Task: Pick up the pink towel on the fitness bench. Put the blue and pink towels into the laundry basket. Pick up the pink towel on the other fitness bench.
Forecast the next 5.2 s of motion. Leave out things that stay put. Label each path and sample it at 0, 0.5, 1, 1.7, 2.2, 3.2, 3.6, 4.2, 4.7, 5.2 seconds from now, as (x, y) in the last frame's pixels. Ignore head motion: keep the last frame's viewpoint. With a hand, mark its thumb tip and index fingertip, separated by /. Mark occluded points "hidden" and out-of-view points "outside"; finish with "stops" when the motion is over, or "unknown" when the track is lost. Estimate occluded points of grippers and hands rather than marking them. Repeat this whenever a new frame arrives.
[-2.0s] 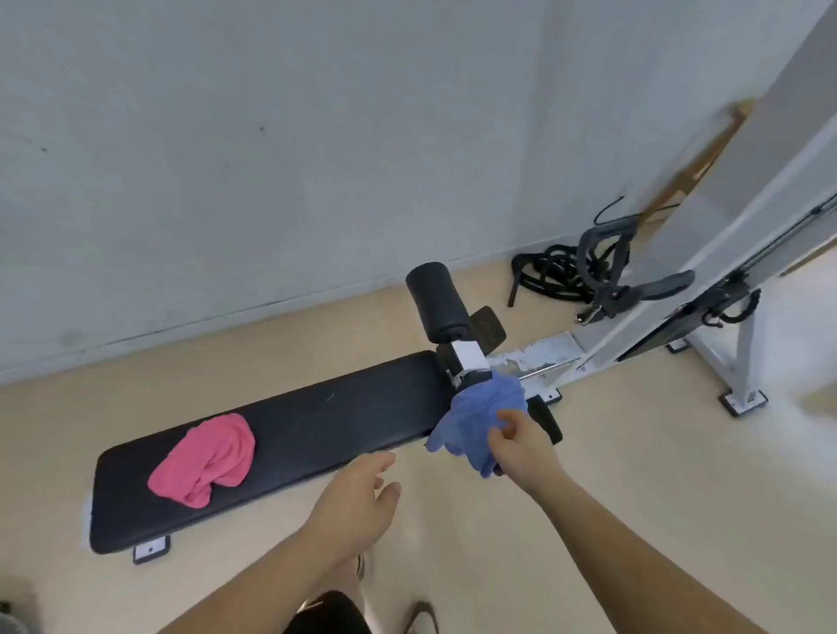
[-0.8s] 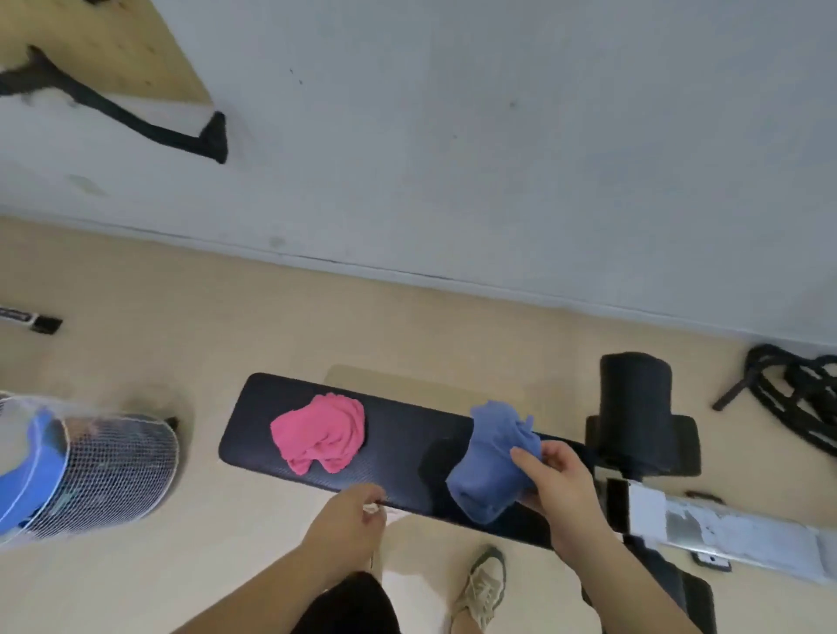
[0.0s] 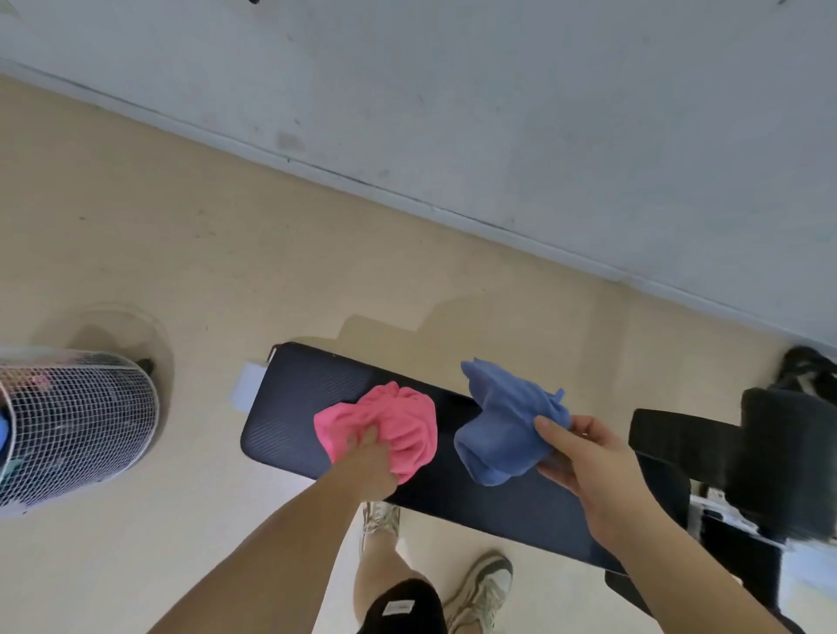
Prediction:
blue towel: (506, 424) (502, 425) (378, 475) (51, 473) outside outside stops
pink towel: (382, 425) (409, 459) outside outside outside outside stops
left hand: (390, 474)/(387, 441) (408, 523)/(396, 476) outside unknown
right hand: (539, 424)/(545, 429) (590, 513)/(593, 506) outside outside outside outside outside outside outside outside

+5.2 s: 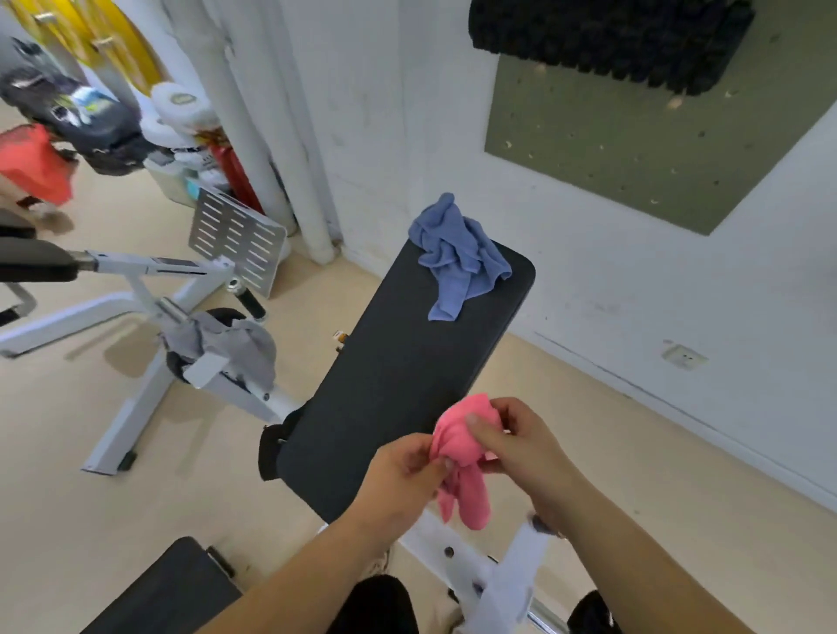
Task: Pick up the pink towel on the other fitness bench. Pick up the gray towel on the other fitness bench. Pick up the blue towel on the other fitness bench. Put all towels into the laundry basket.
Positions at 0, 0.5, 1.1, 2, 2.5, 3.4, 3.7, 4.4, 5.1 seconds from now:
pink towel: (463, 454) (348, 379) (329, 357) (468, 344) (498, 378) outside outside outside outside
gray towel: (228, 346) (228, 346) (221, 348) (426, 330) (404, 408) outside outside outside outside
blue towel: (456, 254) (456, 254) (456, 254) (452, 238) (429, 322) outside outside hidden outside
left hand: (446, 463)/(450, 464) (287, 365)/(289, 359) (227, 354)/(233, 346) (452, 269)/(453, 259) (435, 352)/(429, 358) outside outside unknown
right hand: (470, 416)/(473, 411) (327, 333)/(339, 329) (311, 306)/(322, 307) (497, 300)/(501, 297) (522, 347)/(525, 343) outside unknown

